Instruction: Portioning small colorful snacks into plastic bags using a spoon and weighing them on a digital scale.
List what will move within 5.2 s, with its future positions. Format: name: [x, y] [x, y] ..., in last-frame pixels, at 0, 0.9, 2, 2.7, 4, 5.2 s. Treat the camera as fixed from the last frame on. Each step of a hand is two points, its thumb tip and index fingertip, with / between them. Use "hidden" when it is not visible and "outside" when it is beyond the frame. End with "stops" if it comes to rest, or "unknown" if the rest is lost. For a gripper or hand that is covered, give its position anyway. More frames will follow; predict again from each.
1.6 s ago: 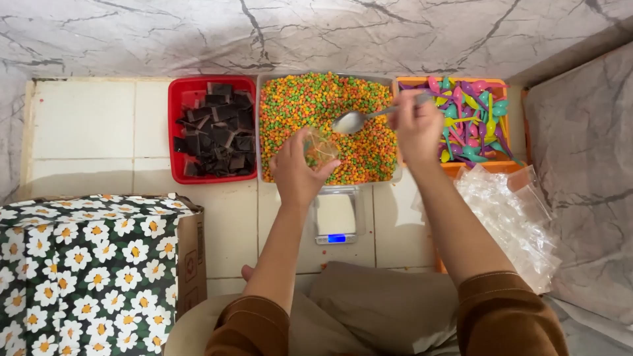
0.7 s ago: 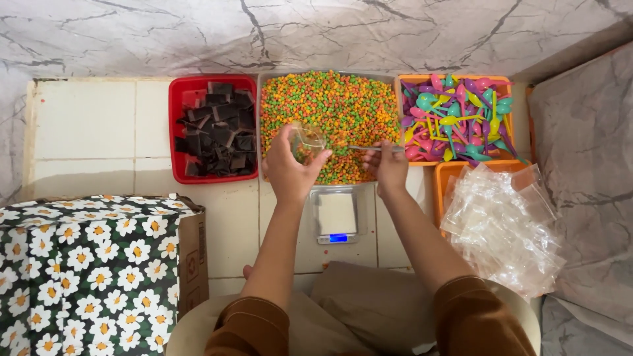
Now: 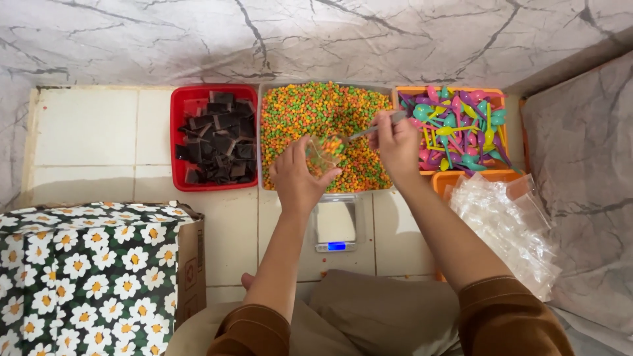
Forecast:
metal spoon: [363, 133] [369, 165] stops
small clear plastic bag: [322, 156] [320, 193] [346, 317] [322, 222] [315, 218] [323, 206]
left hand: [342, 169]/[307, 137] [307, 189]/[295, 147] [351, 308]/[340, 298] [303, 216]/[293, 212] [266, 203]/[259, 208] [231, 224]/[224, 207]
right hand: [383, 113]/[373, 126] [398, 175]/[419, 177] [388, 305]/[393, 282] [428, 266]/[425, 252] [428, 263]/[426, 252] [280, 243]/[299, 215]

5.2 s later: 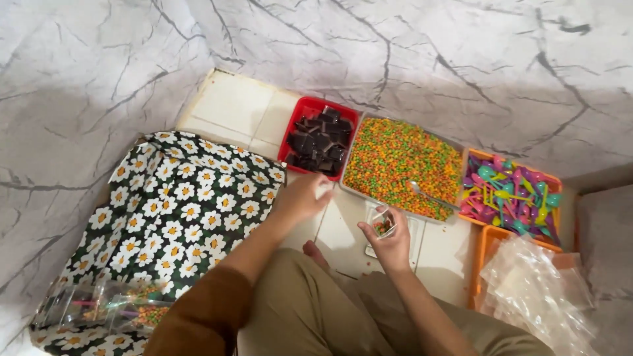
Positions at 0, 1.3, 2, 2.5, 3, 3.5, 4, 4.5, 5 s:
small clear plastic bag: [382, 224] [394, 221] [430, 260] [432, 261] [424, 258] [417, 260] [420, 261] [432, 264] [438, 296]
dark chocolate packet: hidden [404, 220] [468, 297] [469, 309] [454, 297] [448, 302] [459, 309] [473, 311] outside
left hand: [329, 195]/[325, 183] [396, 215]/[407, 203] [465, 290]/[480, 286] [465, 298]/[478, 292] [447, 295]/[452, 290] [451, 303]/[451, 279] [467, 327]/[471, 273] [465, 307]/[470, 292] outside/[506, 351]
right hand: [356, 226]/[378, 209] [380, 224]/[405, 207] [423, 278]/[459, 260] [428, 279]/[466, 261] [426, 278]/[461, 259] [423, 286]/[461, 267] [432, 290]/[471, 274] [433, 305]/[501, 271] [488, 338]/[494, 333]

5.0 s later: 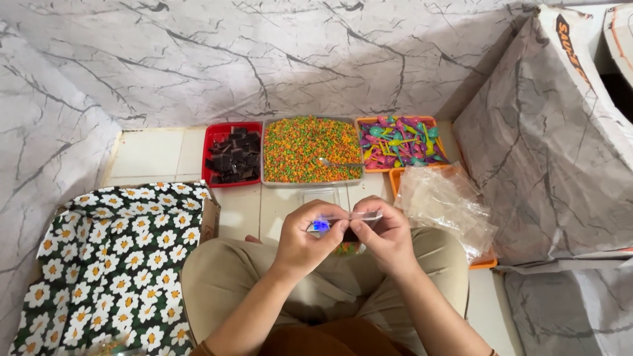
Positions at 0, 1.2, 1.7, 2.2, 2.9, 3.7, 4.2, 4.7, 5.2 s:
small clear plastic bag: [347, 229] [120, 269] outside outside hidden hidden hidden hidden hidden
small clear plastic bag: hidden hidden hidden hidden hidden [453, 187] [459, 180] [392, 213] [366, 216]
dark chocolate packet: [349, 235] [118, 271] outside outside hidden hidden hidden hidden hidden
left hand: [347, 224]/[348, 217] [109, 284]/[101, 282] outside outside [312, 217]/[313, 208] [305, 247]/[301, 237] [322, 232]/[322, 220] [406, 253]/[406, 179] [384, 242]/[376, 190]
right hand: [351, 223]/[356, 218] [406, 215]/[408, 209] unknown

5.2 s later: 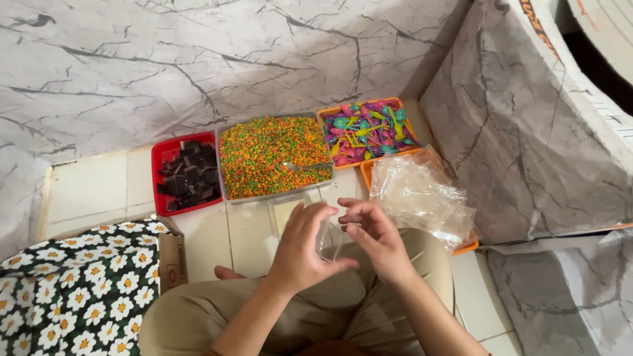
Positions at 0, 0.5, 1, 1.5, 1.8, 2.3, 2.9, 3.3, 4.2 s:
small clear plastic bag: [330, 240] [338, 247] [337, 249] [343, 228] [329, 182] [343, 138] [329, 146] [317, 189] [236, 180]
small yellow plastic spoon: hidden hidden hidden hidden hidden hidden [355, 130] [323, 192] [234, 180]
left hand: [355, 265]/[337, 211] [347, 262]/[337, 214] [318, 246]/[313, 226] [356, 241]/[348, 210] [342, 182]/[337, 179] [357, 151]/[337, 125] [346, 159]/[325, 129] [335, 205]/[315, 165] [252, 179]/[229, 170]
right hand: [348, 231]/[346, 213] [340, 264]/[336, 240] [351, 268]/[347, 242] [359, 230]/[355, 223] [386, 175]/[387, 172] [367, 135]/[367, 131] [366, 134]/[364, 127] [336, 191]/[326, 177] [321, 164]/[330, 160]

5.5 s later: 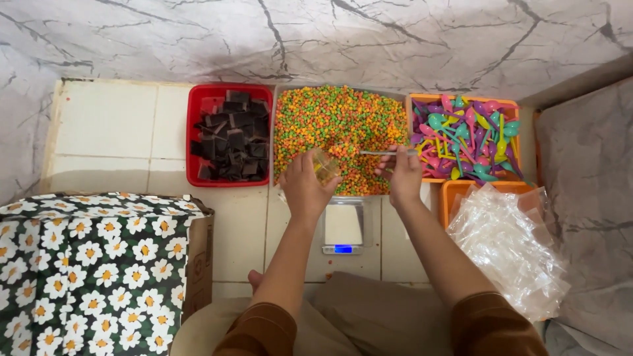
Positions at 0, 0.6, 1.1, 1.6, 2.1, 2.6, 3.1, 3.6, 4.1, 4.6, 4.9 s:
metal spoon: [372, 152] [390, 143] [364, 157] [375, 148] [359, 153] [378, 166] [372, 154] [372, 140] [391, 145] [387, 185] [387, 185]
small clear plastic bag: [323, 166] [330, 165] [328, 165] [330, 165] [332, 167] [318, 160] [322, 161] [327, 163] [321, 160] [319, 250] outside
small yellow plastic spoon: [319, 169] [325, 168] [323, 168] [326, 168] [321, 164] [316, 159] [316, 163] [321, 163] [323, 198] [326, 265] outside
left hand: [341, 181]/[313, 152] [347, 181]/[318, 147] [348, 179]/[318, 147] [348, 179]/[318, 149] [348, 180]/[317, 147] [342, 166]/[305, 141] [341, 171]/[308, 143] [345, 175]/[314, 144] [345, 170]/[310, 141] [273, 233]/[352, 192] outside/[407, 322]
right hand: [404, 146]/[391, 148] [412, 137]/[401, 140] [390, 155]/[379, 154] [409, 141]/[396, 142] [373, 141]/[367, 144] [393, 159]/[385, 163] [399, 149]/[387, 150] [397, 126]/[386, 132] [416, 145]/[406, 145] [408, 201]/[417, 198] [417, 311]/[403, 297]

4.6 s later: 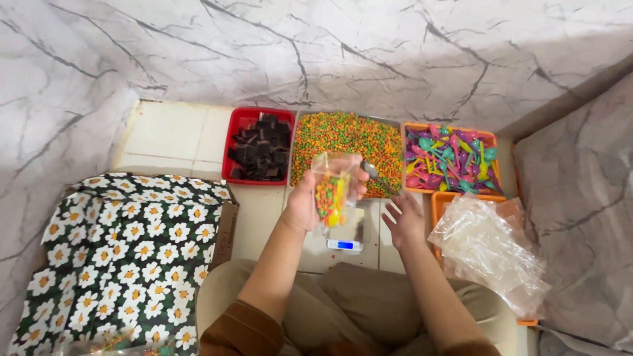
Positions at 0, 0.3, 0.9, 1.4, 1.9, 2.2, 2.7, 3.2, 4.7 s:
small clear plastic bag: [333, 190] [348, 263] [381, 307] [355, 251] [334, 223] [335, 223] [335, 223] [334, 221] [293, 175]
small yellow plastic spoon: [337, 201] [352, 273] [359, 263] [363, 257] [337, 228] [338, 219] [338, 219] [336, 218] hidden
left hand: [304, 171]/[357, 155] [333, 244]/[391, 220] [406, 338]/[395, 263] [347, 236]/[346, 234] [314, 214]/[312, 214] [310, 207]/[297, 209] [286, 204]/[282, 209] [314, 216]/[307, 217] [268, 171]/[268, 159]
right hand: [403, 197]/[411, 199] [401, 232]/[391, 221] [394, 296]/[395, 290] [410, 255]/[408, 243] [420, 245]/[416, 239] [420, 245]/[415, 238] [423, 243]/[418, 237] [422, 242]/[418, 237] [280, 180]/[294, 163]

